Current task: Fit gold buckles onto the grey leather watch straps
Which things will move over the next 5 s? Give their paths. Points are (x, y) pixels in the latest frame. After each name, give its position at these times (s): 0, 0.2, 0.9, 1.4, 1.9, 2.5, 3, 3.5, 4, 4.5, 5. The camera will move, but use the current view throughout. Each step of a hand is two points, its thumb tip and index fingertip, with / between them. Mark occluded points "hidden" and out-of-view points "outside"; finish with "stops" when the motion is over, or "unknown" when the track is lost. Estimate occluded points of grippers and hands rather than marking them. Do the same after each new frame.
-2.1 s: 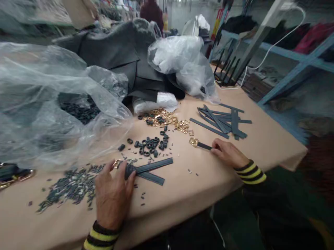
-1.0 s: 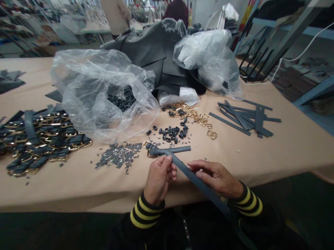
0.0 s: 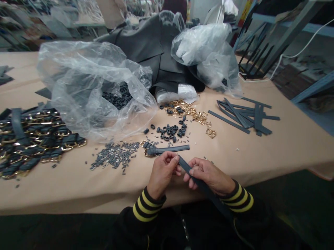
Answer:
grey leather watch strap: (199, 182) (200, 181) (194, 171) (201, 161) (200, 166) (201, 166) (204, 168) (204, 163) (234, 146) (234, 150) (218, 157)
gold buckle: hidden hidden hidden hidden hidden hidden hidden hidden (213, 127) (212, 128) (203, 148)
grey leather keeper loop: hidden hidden hidden hidden (165, 132) (181, 153) (192, 159) (195, 156) hidden hidden hidden
left hand: (182, 157)/(179, 159) (183, 157)/(179, 159) (185, 164)/(189, 169) (163, 133)/(163, 136) (165, 138)/(166, 138) (182, 152)/(180, 151) (192, 159)/(193, 158) (196, 153)/(197, 161) (215, 126)/(212, 129) (214, 129)/(212, 131) (207, 147)/(205, 152)
right hand: (188, 170)/(187, 170) (187, 170)/(187, 171) (187, 168)/(189, 171) (191, 154)/(191, 162) (188, 154)/(189, 162) (192, 159)/(190, 166) (195, 159)/(194, 169) (195, 157)/(193, 158) (230, 136)/(228, 138) (227, 135)/(224, 138) (206, 149)/(207, 156)

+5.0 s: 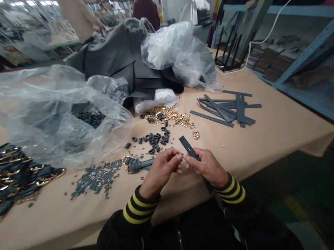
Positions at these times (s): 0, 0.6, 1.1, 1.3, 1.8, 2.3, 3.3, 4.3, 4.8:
grey leather watch strap: (198, 163) (189, 172) (191, 172) (188, 181) (188, 182) (186, 181) (184, 176) (182, 180) (183, 189)
gold buckle: (181, 157) (173, 167) (172, 166) (171, 165) (172, 170) (168, 170) (178, 180) stops
left hand: (184, 156)/(184, 160) (171, 167)/(173, 160) (171, 167)/(172, 165) (170, 166)/(170, 163) (170, 169)/(169, 171) (168, 167)/(166, 168) (176, 175)/(178, 178) (179, 178)/(181, 178) (179, 187)/(181, 177)
right hand: (185, 157)/(187, 164) (176, 171)/(178, 173) (181, 164)/(180, 162) (179, 174)/(176, 174) (182, 178)/(178, 178) (184, 180)/(180, 181) (182, 177)/(182, 178) (178, 182)/(184, 176) (179, 186)/(182, 184)

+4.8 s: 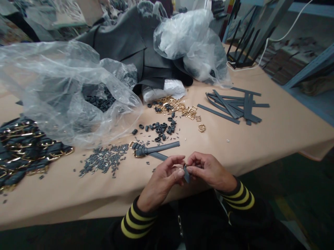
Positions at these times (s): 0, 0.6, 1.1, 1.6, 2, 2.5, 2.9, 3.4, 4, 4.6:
grey leather watch strap: (189, 174) (187, 171) (170, 161) (160, 152) (163, 146) (172, 154) (174, 159) (177, 151) (177, 157) (182, 170)
gold buckle: (185, 167) (169, 166) (155, 160) (146, 156) (146, 157) (155, 163) (160, 165) (160, 166) (160, 166) (164, 172)
grey leather keeper loop: hidden hidden hidden hidden hidden hidden hidden hidden (187, 154) (182, 170)
grey leather keeper loop: hidden hidden hidden (161, 139) (171, 150) (175, 157) (176, 160) (175, 162) (173, 161) (174, 170)
left hand: (185, 171)/(187, 162) (179, 167)/(171, 169) (169, 160)/(169, 167) (159, 155)/(160, 161) (159, 154)/(161, 160) (168, 160)/(169, 165) (173, 163)/(173, 168) (169, 161)/(176, 166) (174, 163)/(174, 167) (179, 171)/(178, 174)
right hand: (185, 170)/(187, 169) (187, 176)/(186, 174) (174, 163)/(176, 163) (161, 138)/(163, 139) (173, 151)/(173, 154) (175, 158)/(178, 160) (176, 163)/(179, 160) (170, 166)/(169, 164) (186, 151)/(181, 145) (187, 174)/(190, 181)

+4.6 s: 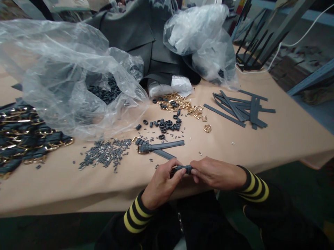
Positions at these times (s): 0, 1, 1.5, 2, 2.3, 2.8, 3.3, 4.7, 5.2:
grey leather watch strap: (191, 170) (162, 145) (165, 146) (167, 146) (171, 147) stops
grey leather watch strap: (224, 115) (224, 115) (224, 113) (205, 143) (190, 174) (188, 176) (195, 164) (196, 169) (205, 159)
gold buckle: (173, 171) hidden hidden hidden (145, 150) stops
left hand: (186, 170)/(184, 173) (150, 151)/(154, 148) (160, 151)/(156, 145) (162, 152)/(156, 140) (167, 147)/(167, 149) (170, 151)/(167, 151) (191, 186)/(193, 189) (187, 166)/(191, 160) (170, 148)/(177, 144)
right hand: (193, 174)/(197, 181) (174, 146)/(173, 145) (224, 113)/(224, 111) (200, 138)/(204, 141) (183, 168)/(188, 167) (185, 163)/(181, 170) (202, 153)/(191, 159) (187, 164)/(186, 165) (196, 149)/(195, 150)

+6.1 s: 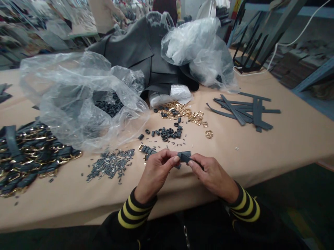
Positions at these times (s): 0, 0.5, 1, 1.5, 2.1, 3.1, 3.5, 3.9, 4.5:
grey leather watch strap: (199, 168) (201, 180) (196, 180) (195, 178) (203, 171) (229, 159) (211, 171) (205, 176) (200, 174)
gold buckle: (209, 134) (209, 134) (209, 134) (209, 134) (209, 134) (206, 136) (192, 156) (185, 169) (194, 171)
grey leather keeper loop: (178, 158) (190, 175) (188, 170) (188, 168) (192, 165) hidden hidden hidden hidden
left hand: (181, 158)/(181, 161) (188, 176)/(191, 174) (185, 166)/(185, 166) (185, 167)/(184, 165) (188, 160)/(191, 166) (209, 134)/(210, 138) (192, 154)/(194, 147) (191, 164)/(193, 164) (196, 166)/(192, 166)
right hand: (190, 163)/(188, 169) (191, 177)/(196, 187) (189, 169)/(193, 181) (190, 166)/(189, 175) (194, 168)/(194, 172) (221, 144)/(219, 145) (203, 165)/(198, 164) (199, 174)/(196, 175) (198, 170)/(196, 168)

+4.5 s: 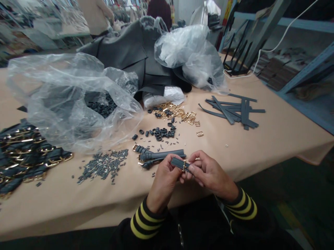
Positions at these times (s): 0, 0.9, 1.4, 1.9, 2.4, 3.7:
grey leather watch strap: (191, 169) (190, 172) (187, 175) (186, 172) (188, 171) (185, 183)
gold buckle: (185, 167) (181, 175) (180, 176) (181, 171) (183, 168) (176, 176)
left hand: (188, 161)/(184, 162) (183, 168)/(185, 169) (180, 167)/(184, 172) (178, 166)/(182, 167) (182, 170)/(181, 169) (180, 180)/(177, 175)
right hand: (189, 166)/(187, 164) (186, 177)/(178, 171) (186, 180)/(176, 173) (184, 174)/(182, 177) (185, 171)/(186, 171) (180, 179)/(181, 179)

